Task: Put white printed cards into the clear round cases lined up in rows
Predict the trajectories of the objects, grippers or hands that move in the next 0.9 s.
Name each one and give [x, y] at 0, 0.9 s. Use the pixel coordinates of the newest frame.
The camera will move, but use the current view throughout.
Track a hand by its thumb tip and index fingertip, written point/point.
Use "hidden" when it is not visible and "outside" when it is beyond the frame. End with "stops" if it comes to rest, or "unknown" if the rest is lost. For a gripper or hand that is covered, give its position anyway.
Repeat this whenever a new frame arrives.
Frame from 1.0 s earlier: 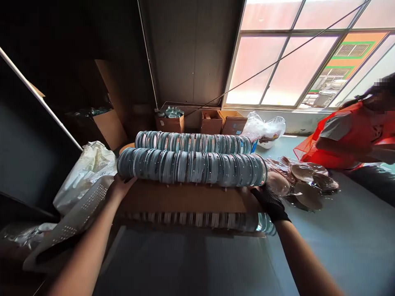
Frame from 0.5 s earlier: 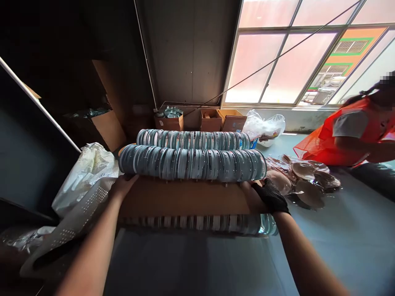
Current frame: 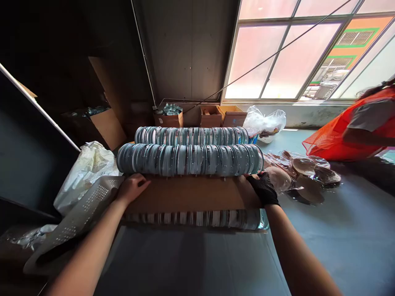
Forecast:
left hand: [149, 181]/[147, 184] [173, 184]/[175, 173]
right hand: [246, 173]/[252, 171] [244, 180]/[243, 178]

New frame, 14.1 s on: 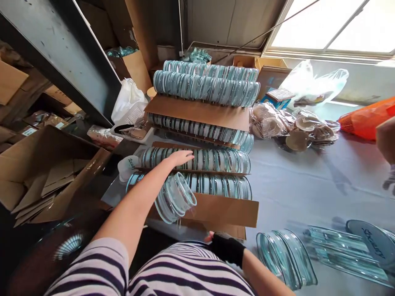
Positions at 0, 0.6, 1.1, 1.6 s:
short stack of clear round cases: [175, 197] [182, 225] [181, 225] [191, 229]
left hand: [192, 156]/[192, 152] [161, 222]/[166, 223] [171, 243]/[169, 210] [177, 247]/[178, 222]
right hand: [207, 233]/[206, 244] [188, 213]/[191, 198] [186, 216]/[193, 203] [204, 257]/[203, 237]

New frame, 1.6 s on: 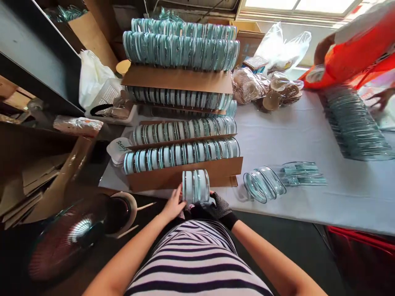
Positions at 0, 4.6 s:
short stack of clear round cases: [196, 187] [177, 183]
left hand: [187, 200]/[183, 183] [165, 189]/[167, 177]

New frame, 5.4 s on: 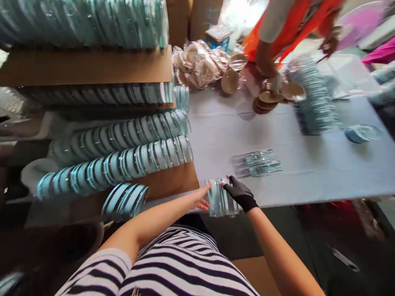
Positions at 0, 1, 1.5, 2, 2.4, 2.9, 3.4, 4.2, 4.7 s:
short stack of clear round cases: [125, 201] [104, 216] [109, 215] [124, 196] [130, 223] [119, 212] [127, 205] [117, 211] [117, 211]
short stack of clear round cases: [222, 197] [154, 200] [161, 218] [154, 183] [160, 184] [145, 193] [152, 194] stops
short stack of clear round cases: [258, 164] [258, 164] [258, 164] [258, 164] [258, 164] [258, 164] [257, 166] [206, 187] [203, 189]
left hand: [210, 183]/[211, 188] [107, 209]/[89, 199] [98, 217]/[84, 213] unknown
right hand: [223, 183]/[226, 179] [165, 195]/[167, 184] [160, 208]/[159, 199] [142, 206]/[145, 210] [148, 208]/[142, 207] [151, 198]/[153, 178] [267, 152]/[274, 154] [220, 202]/[214, 195] [212, 198]/[201, 183]

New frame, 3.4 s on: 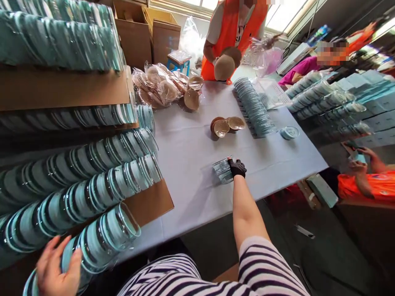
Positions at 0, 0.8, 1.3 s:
short stack of clear round cases: [79, 257] [62, 272] [62, 272]
short stack of clear round cases: [223, 171] [180, 204] [177, 207]
left hand: [81, 250]/[67, 236] [170, 224]/[166, 204] [161, 211]/[168, 194]
right hand: [229, 158]/[235, 158] [197, 217]/[190, 211] [188, 214]/[175, 201]

